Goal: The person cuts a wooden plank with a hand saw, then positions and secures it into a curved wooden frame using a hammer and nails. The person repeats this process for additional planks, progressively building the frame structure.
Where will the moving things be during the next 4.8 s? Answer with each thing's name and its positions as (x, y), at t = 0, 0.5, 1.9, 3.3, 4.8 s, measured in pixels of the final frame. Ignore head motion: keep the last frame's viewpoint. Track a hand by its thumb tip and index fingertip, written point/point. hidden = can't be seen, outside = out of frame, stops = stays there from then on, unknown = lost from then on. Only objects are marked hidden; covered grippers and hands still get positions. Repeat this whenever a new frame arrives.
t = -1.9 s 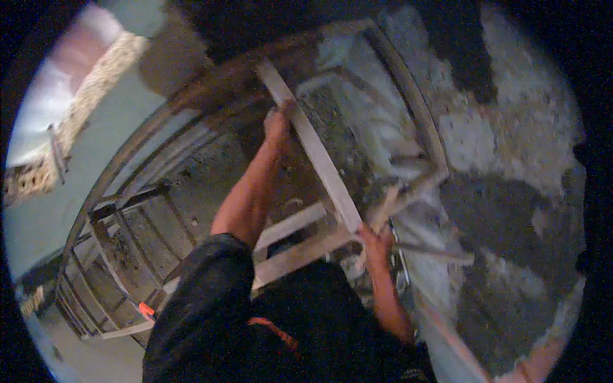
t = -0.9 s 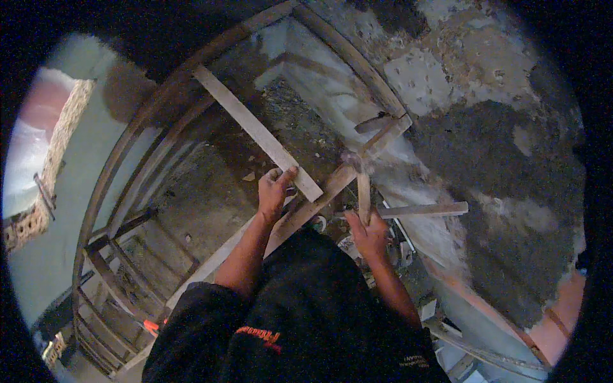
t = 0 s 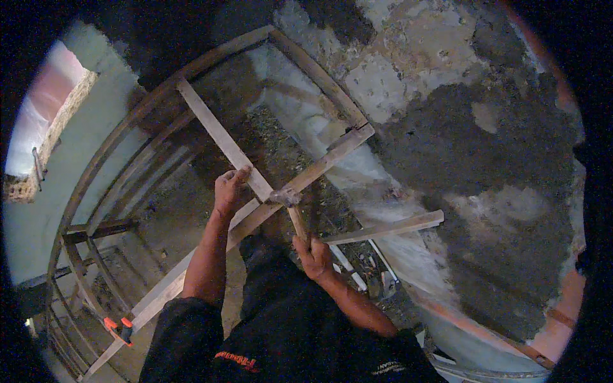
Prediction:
short pale wooden plank: (224, 140) (236, 129) (225, 140) stops
wooden-handled claw hammer: (298, 225) (317, 242) (314, 246) (306, 216) (302, 200)
left hand: (245, 168)/(248, 173) (262, 152)/(265, 158) (245, 165)/(249, 169) (245, 163)/(246, 166) (253, 160)/(254, 162)
right hand: (293, 240)/(299, 237) (310, 259)/(316, 263) (308, 265)/(316, 263) (300, 234)/(308, 233) (296, 196)/(300, 214)

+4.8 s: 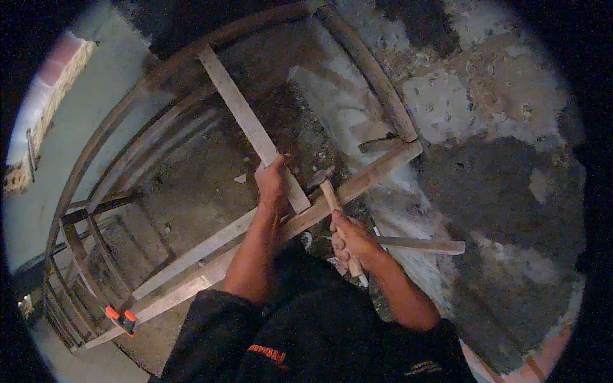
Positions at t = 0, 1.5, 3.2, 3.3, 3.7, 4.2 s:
short pale wooden plank: (253, 128) (250, 130) (243, 132) (248, 134) (259, 132) (268, 124)
wooden-handled claw hammer: (339, 216) (374, 240) (367, 254) (363, 247) (369, 249) (292, 89)
left hand: (285, 156)/(285, 158) (273, 162)/(283, 164) (266, 170)/(274, 170) (272, 175)/(280, 173) (240, 79)/(216, 87) (247, 61)/(220, 69)
right hand: (334, 213)/(333, 231) (369, 243)/(365, 259) (376, 244)/(362, 241) (366, 241)/(353, 243) (375, 243)/(360, 256) (291, 103)/(298, 114)

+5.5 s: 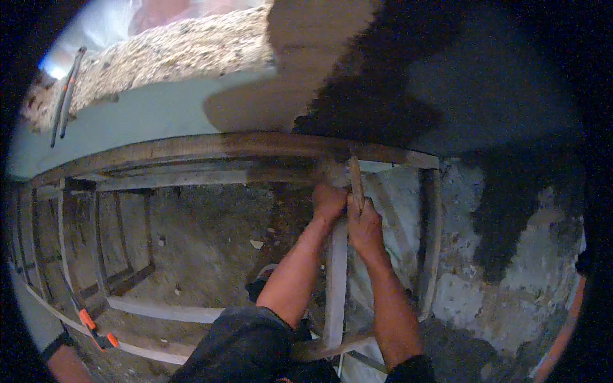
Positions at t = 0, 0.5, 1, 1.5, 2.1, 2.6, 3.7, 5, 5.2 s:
short pale wooden plank: (338, 252) (331, 252) (279, 230) (271, 222) (282, 241) (296, 251) (293, 249) (311, 257) (310, 257)
wooden-handled claw hammer: (357, 189) (371, 180) (377, 330) outside outside outside (354, 320) (330, 191) (335, 177)
left hand: (355, 190)/(332, 172) (336, 168)/(321, 151) (292, 143)/(288, 139) (287, 146)/(284, 142) (293, 161)/(291, 156) (300, 168)/(300, 169) (300, 163)/(286, 158) (321, 189)/(304, 185) (319, 184)/(302, 183)
right hand: (353, 198)/(359, 206) (362, 190)/(366, 192) (368, 344)/(361, 350) outside outside (342, 381)/outside (339, 340)/(341, 336) (329, 202)/(338, 200) (330, 199)/(336, 199)

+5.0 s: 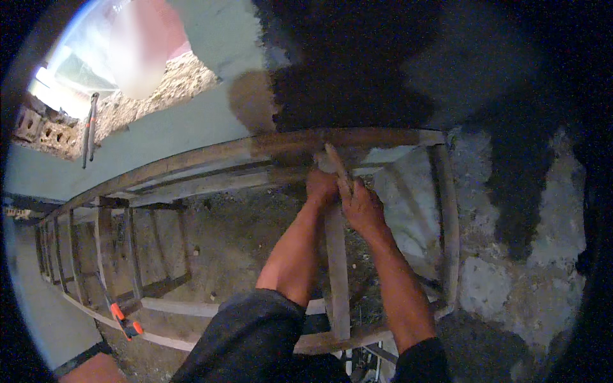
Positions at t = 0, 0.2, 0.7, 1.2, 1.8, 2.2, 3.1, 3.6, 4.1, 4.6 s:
wooden-handled claw hammer: (341, 173) (344, 161) (373, 193) (366, 191) (367, 187) (356, 191) (408, 349) (380, 341) (367, 341) (373, 342)
left hand: (341, 179)/(327, 178) (338, 174)/(325, 176) (336, 176)/(326, 177) (333, 181)/(320, 177) (334, 176)/(322, 176) (332, 178)/(319, 176) (337, 210)/(333, 216) (348, 259)/(345, 261) (346, 256)/(346, 255) (342, 252)/(345, 253)
right hand: (339, 182)/(350, 182) (339, 179)/(349, 183) (376, 181)/(361, 199) (368, 178)/(356, 196) (365, 180)/(353, 196) (364, 182)/(352, 199) (396, 351)/(396, 353) (379, 338)/(371, 341) (366, 338)/(360, 343) (369, 339)/(363, 344)

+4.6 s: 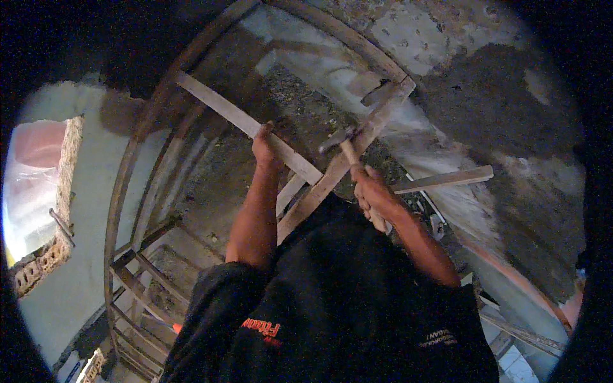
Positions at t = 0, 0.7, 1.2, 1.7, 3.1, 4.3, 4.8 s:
wooden-handled claw hammer: (359, 173) (350, 176) (403, 186) (371, 285) (349, 253) (350, 250) (350, 248)
left hand: (267, 124)/(273, 124) (266, 123)/(272, 124) (281, 147)/(284, 148) (304, 178)/(293, 170) (366, 219)/(366, 214) (368, 220)/(372, 216) (376, 219)/(373, 213)
right hand: (350, 171)/(354, 182) (344, 175)/(346, 187) (400, 182)/(393, 191) (374, 276)/(369, 278) (349, 251)/(345, 251) (350, 248)/(345, 248) (350, 246)/(344, 245)

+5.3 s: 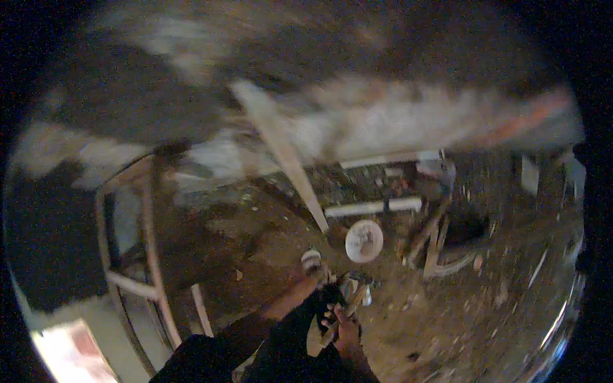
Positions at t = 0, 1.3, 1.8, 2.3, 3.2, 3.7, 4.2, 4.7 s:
short pale wooden plank: (132, 285) (132, 285) (132, 285) (132, 285) (132, 285) (132, 285) (125, 274) (126, 273)
wooden-handled claw hammer: (349, 306) (162, 259) (165, 247) (153, 246) (169, 268) (163, 272) (135, 269) (134, 274)
left hand: (325, 270)/(327, 268) (173, 296)/(174, 291) (162, 288)/(169, 285) (165, 285)/(167, 282) (171, 292)/(167, 286) (169, 292)/(170, 288) (154, 267)/(163, 268) (155, 267)/(165, 268)
right hand: (339, 308)/(334, 307) (170, 285)/(172, 271) (167, 261)/(174, 246) (154, 261)/(163, 246) (167, 278)/(175, 260) (160, 283)/(169, 268) (134, 295)/(147, 282) (133, 295)/(146, 286)

